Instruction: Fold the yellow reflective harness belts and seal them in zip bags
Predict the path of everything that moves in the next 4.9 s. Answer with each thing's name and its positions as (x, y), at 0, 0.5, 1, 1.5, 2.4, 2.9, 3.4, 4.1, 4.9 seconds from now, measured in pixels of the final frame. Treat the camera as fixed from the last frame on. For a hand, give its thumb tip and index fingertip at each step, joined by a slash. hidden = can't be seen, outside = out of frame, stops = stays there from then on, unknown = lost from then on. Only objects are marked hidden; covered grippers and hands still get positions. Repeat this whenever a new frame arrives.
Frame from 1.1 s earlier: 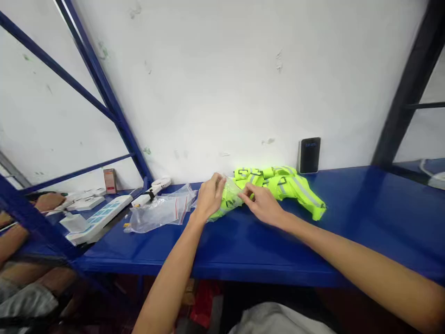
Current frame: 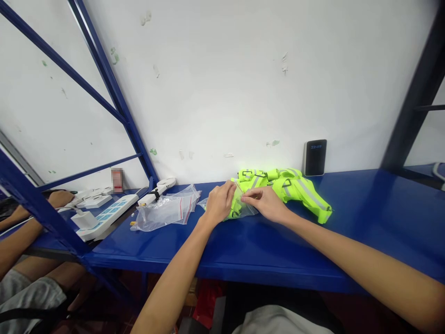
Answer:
right hand: (242, 199)/(241, 202) (243, 200)/(241, 202) (243, 196)/(242, 200) (242, 197)/(242, 199) (243, 195)/(241, 198) (244, 203)/(243, 205) (244, 202)/(242, 206) (244, 203)/(243, 207) (245, 207)/(246, 211)

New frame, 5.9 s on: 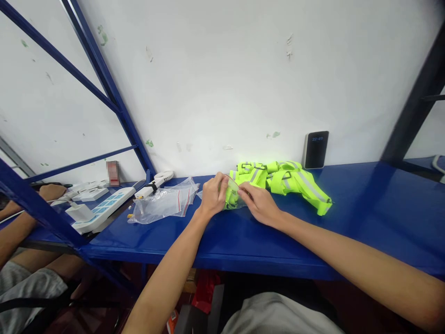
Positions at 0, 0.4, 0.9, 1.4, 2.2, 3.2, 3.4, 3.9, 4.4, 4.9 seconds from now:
zip bag with rolled yellow harness: (231, 194) (217, 183) (193, 174) stops
yellow reflective harness belt: (259, 179) (259, 179) (259, 179) (246, 181) (247, 203) (252, 189) (253, 187) (262, 193) (272, 192) (271, 204)
clear zip bag: hidden hidden hidden (178, 196) (197, 193) (201, 189) stops
stack of clear zip bags: (163, 202) (163, 202) (152, 208) (147, 211) (163, 204) stops
left hand: (228, 180)/(229, 185) (193, 166)/(198, 161) (187, 177)/(185, 176) (180, 204)/(178, 203) (233, 171)/(233, 168) unknown
right hand: (239, 192)/(238, 195) (228, 166)/(226, 172) (220, 165)/(221, 161) (258, 189)/(242, 174) (256, 179)/(257, 202) (256, 182)/(253, 170) (262, 181)/(252, 173) (266, 178)/(255, 176) (286, 158)/(279, 155) (263, 173)/(259, 174)

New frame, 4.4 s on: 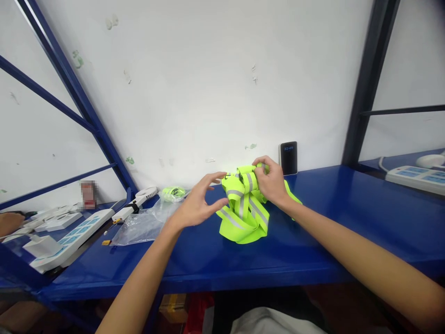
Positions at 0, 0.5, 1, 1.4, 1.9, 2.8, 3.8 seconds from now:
yellow reflective harness belt: (243, 206) (238, 219) (240, 236) (233, 236) (235, 239) (250, 234) (249, 240)
left hand: (228, 201)/(229, 177) (230, 203)/(245, 178) (222, 214)/(230, 170) (222, 186)/(219, 174) (220, 184)/(222, 181) (223, 187)/(228, 184) (231, 194)/(232, 190)
right hand: (259, 170)/(253, 168) (241, 186)/(238, 186) (248, 183)/(235, 167) (239, 173)/(238, 177) (234, 193)/(235, 192) (238, 191)/(248, 189) (240, 193)/(239, 189)

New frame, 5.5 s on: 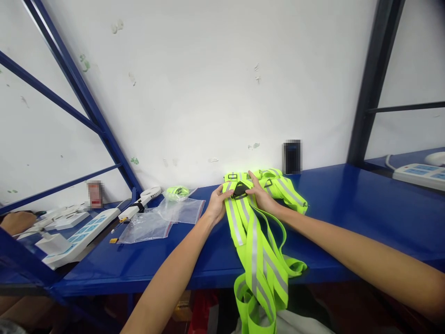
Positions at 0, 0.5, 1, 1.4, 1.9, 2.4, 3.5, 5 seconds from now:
yellow reflective harness belt: (254, 241) (246, 234) (243, 229) (241, 225) (244, 215) (238, 212) (235, 200) (240, 184)
left hand: (235, 191)/(233, 182) (233, 189)/(228, 178) (235, 188)/(236, 181) (227, 182)/(245, 186) (237, 192)/(235, 184) (233, 193)/(228, 178) (234, 196)/(231, 186) (228, 185)/(242, 190)
right hand: (247, 188)/(244, 170) (245, 194)/(241, 177) (247, 180)/(242, 178) (244, 189)/(241, 172) (243, 190)/(239, 179) (244, 191)/(243, 186) (245, 195)/(243, 184) (249, 184)/(253, 169)

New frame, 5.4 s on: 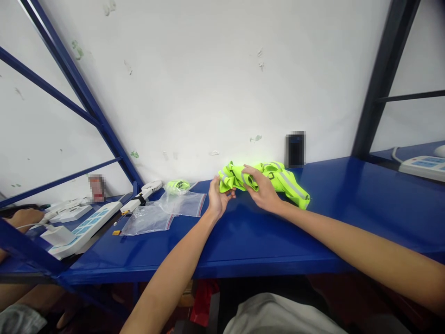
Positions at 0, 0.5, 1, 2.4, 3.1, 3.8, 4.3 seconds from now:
yellow reflective harness belt: (236, 178) (238, 183) (242, 196) (236, 209) (237, 197) (233, 204) (235, 201)
left hand: (219, 177)/(229, 175) (235, 187)/(227, 175) (237, 186)/(237, 191) (239, 190)/(244, 198) (229, 184)/(234, 183) (232, 188)/(229, 194) (234, 186)/(234, 182)
right hand: (245, 185)/(242, 173) (246, 191)/(243, 175) (251, 196)/(238, 180) (240, 215)/(228, 194) (241, 198)/(241, 188) (239, 209)/(228, 197) (239, 205)/(234, 197)

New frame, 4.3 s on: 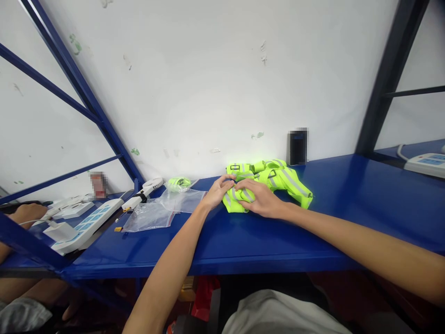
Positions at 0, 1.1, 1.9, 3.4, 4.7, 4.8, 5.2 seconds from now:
yellow reflective harness belt: (237, 199) (239, 194) (240, 197) (242, 195) (243, 190) stops
clear zip bag: (184, 200) (202, 199) (199, 196) (204, 192) (208, 190) stops
left hand: (236, 183)/(236, 179) (226, 189)/(227, 186) (222, 189)/(229, 184) (234, 186)/(237, 184) (244, 208)/(238, 176) (245, 209)/(240, 177) (248, 206)/(242, 177)
right hand: (242, 202)/(236, 194) (244, 194)/(241, 188) (244, 190)/(242, 185) (242, 190)/(243, 184) (245, 185)/(247, 179) stops

